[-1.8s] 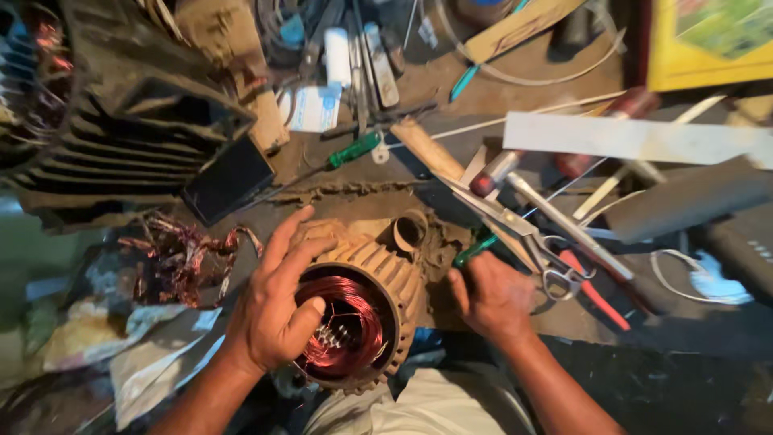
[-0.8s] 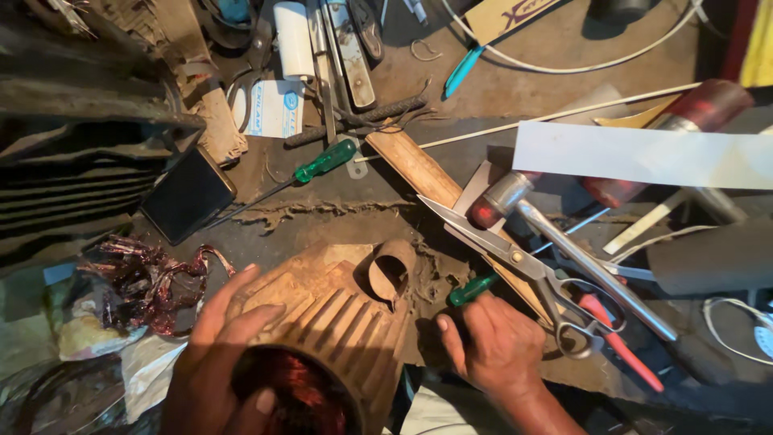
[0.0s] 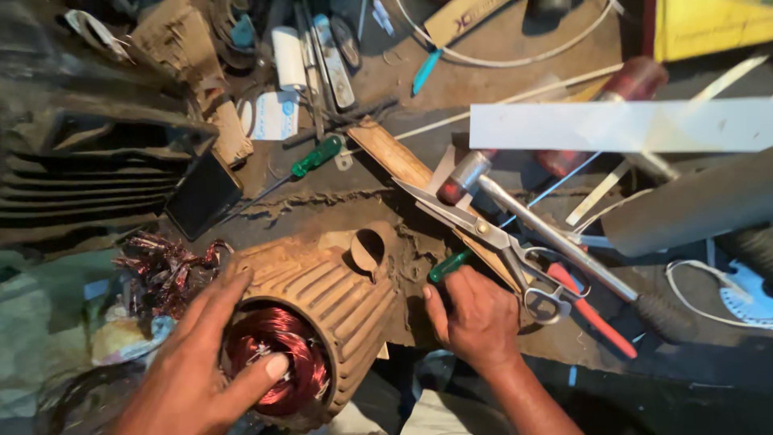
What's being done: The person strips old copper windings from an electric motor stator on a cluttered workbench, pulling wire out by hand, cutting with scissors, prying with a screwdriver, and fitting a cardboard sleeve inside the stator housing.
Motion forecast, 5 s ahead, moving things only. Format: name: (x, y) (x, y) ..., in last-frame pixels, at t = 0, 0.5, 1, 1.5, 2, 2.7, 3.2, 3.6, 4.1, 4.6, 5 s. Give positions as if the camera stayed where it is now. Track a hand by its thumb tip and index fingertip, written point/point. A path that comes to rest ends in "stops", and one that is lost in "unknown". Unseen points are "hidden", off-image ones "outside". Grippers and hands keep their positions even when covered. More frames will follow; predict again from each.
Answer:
small ribbed motor stator with copper windings: (302, 326) (312, 317) (316, 327) outside stops
large grey paper sheet: (691, 205) (691, 205) (691, 205) (712, 179) (643, 231) (374, 408) (376, 419) (43, 393) hidden hidden hidden
left hand: (274, 365)/(236, 271) (256, 389)/(216, 280) (281, 345)/(236, 246) (307, 320)/(262, 269) (374, 419)/(356, 337) (362, 355)/(372, 294) (363, 370)/(378, 329) (73, 382)/(72, 350) (301, 373)/(275, 276) outside/(330, 367) (328, 399)/(316, 309)
right hand: (427, 289)/(444, 289) (420, 295)/(436, 291) (422, 283)/(445, 282) (676, 193)/(719, 175) (726, 181)/(711, 162) (459, 377)/(437, 319) (432, 367)/(419, 328) (490, 312)/(486, 294) (490, 237)/(498, 213) (446, 158)/(456, 150) (521, 193)/(513, 187)

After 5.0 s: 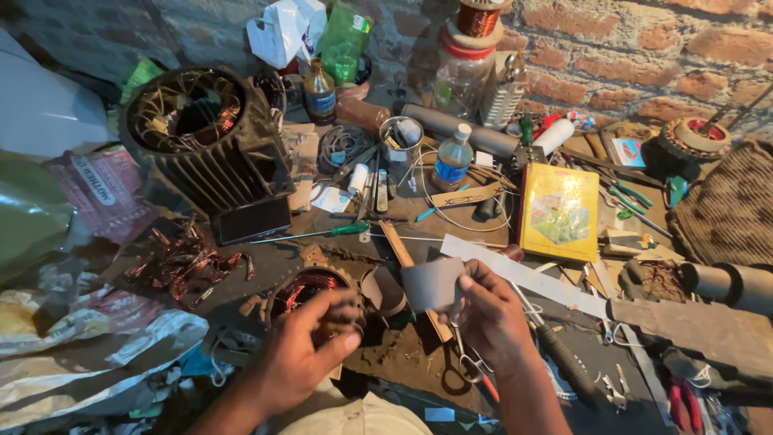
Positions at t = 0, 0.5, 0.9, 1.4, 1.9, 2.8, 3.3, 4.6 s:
small grey paper piece: (432, 285) (402, 321) (345, 299) (365, 263) (399, 208) (424, 250) (427, 249) (420, 339)
large metal scissors: (459, 350) (458, 334) (458, 323) (463, 322) (448, 313) (437, 308) (440, 313) (458, 304)
left hand: (353, 338)/(355, 296) (380, 334)/(383, 325) (331, 306)/(339, 297) (350, 261)/(358, 255) (387, 206)/(394, 204) (415, 246)/(421, 243) (420, 244)/(424, 242) (407, 375)/(427, 351)
right hand: (465, 279)/(461, 277) (428, 310)/(433, 314) (461, 357)/(471, 332) (473, 360)/(483, 345) (447, 388)/(447, 368) (436, 377)/(428, 348) (436, 372)/(430, 347) (441, 359)/(443, 355)

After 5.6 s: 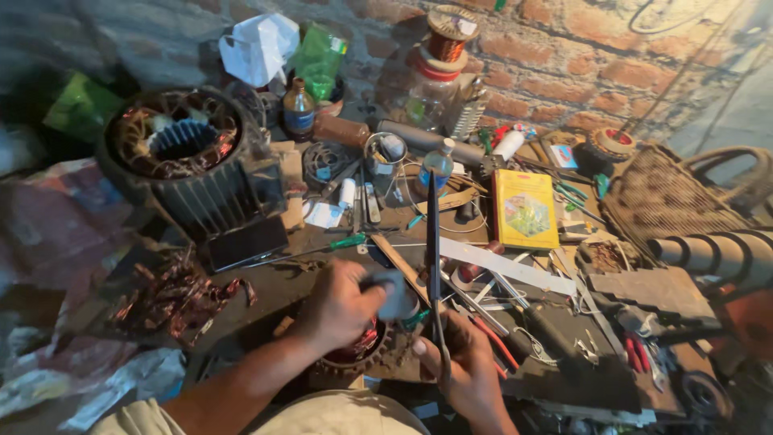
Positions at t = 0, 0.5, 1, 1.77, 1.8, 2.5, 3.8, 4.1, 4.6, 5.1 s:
small grey paper piece: (389, 294) (375, 238) (393, 248) (399, 266) (399, 267) (400, 278) (360, 329) (390, 332) (410, 322) (412, 341)
large metal scissors: (435, 284) (407, 315) (410, 310) (424, 328) (424, 328) (439, 345) (506, 318) stops
left hand: (390, 289)/(389, 292) (379, 231)/(377, 229) (398, 249)/(399, 249) (403, 257)/(411, 257) (402, 258)/(410, 258) (402, 269)/(414, 271) (359, 323)/(363, 319) (383, 329)/(389, 319) (383, 336)/(388, 314) (356, 351)/(374, 317)
right hand: (417, 345)/(422, 338) (401, 395)/(404, 348) (399, 389)/(397, 349) (406, 406)/(427, 384) (407, 408)/(428, 385) (432, 414)/(436, 390) (407, 349)/(409, 332) (398, 341)/(402, 334) (421, 324)/(417, 319) (401, 340)/(400, 339)

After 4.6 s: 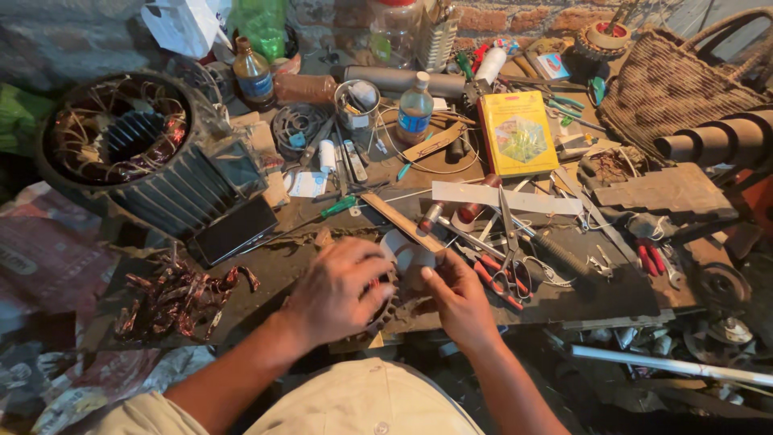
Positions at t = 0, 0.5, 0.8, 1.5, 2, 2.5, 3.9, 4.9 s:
small grey paper piece: (414, 272) (420, 290) (420, 293) (409, 299) (409, 300) (385, 289) hidden hidden
left hand: (388, 293)/(388, 270) (366, 311)/(378, 275) (374, 324)/(376, 280) (370, 325)/(369, 288) (368, 330)/(365, 294) (372, 326)/(368, 290) (374, 306)/(380, 274) (357, 260)/(346, 240)
right hand: (425, 273)/(421, 268) (409, 291)/(409, 290) (404, 293)/(408, 292) (397, 301)/(401, 296) (398, 305)/(400, 301) (387, 294)/(395, 288) (393, 275)/(401, 276) (400, 308)/(383, 303)

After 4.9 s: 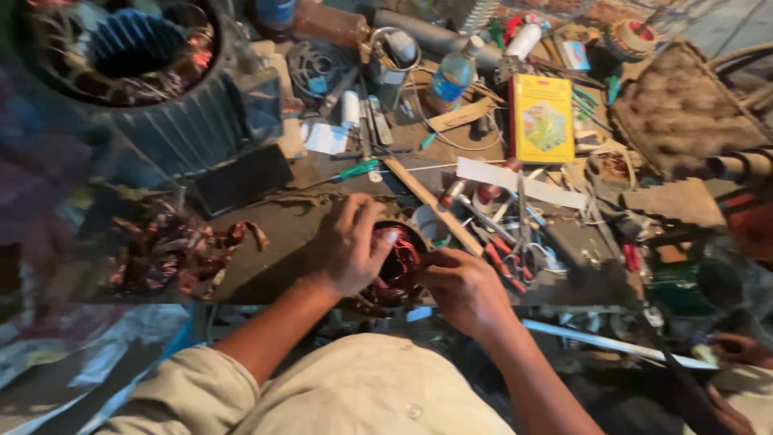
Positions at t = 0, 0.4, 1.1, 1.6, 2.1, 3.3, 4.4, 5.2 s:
small ribbed motor stator with copper windings: (393, 266) (390, 265) (385, 262) (381, 255) (390, 263) (400, 264) (410, 264) (414, 261)
left hand: (392, 232)/(380, 209) (394, 233)/(382, 209) (366, 210)/(357, 187) (348, 232)/(312, 207) (397, 236)/(399, 225) (392, 239)/(411, 231) (404, 233)/(422, 225) (421, 236)/(423, 223)
right hand: (429, 285)/(415, 279) (424, 295)/(408, 286) (441, 273)/(422, 255) (436, 219)/(407, 213) (422, 238)/(429, 239) (424, 232)/(438, 225) (437, 233)/(442, 239) (486, 141)/(494, 137)

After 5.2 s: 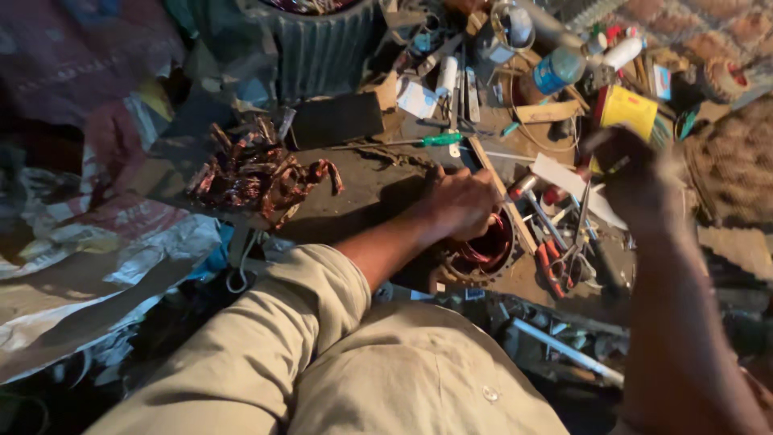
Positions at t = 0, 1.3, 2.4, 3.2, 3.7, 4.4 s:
small ribbed motor stator with copper windings: (475, 245) (466, 249) (456, 245) (456, 230) (457, 216) (438, 227)
left hand: (490, 222)/(493, 210) (481, 210)/(488, 204) (464, 227)/(471, 205) (490, 170)/(481, 153) (414, 175)/(409, 162) (429, 183)/(419, 151)
right hand: (596, 147)/(600, 145) (475, 234)/(478, 209) (478, 255)/(475, 225) (492, 234)/(491, 206) (474, 209)/(476, 183) (472, 190)/(462, 175)

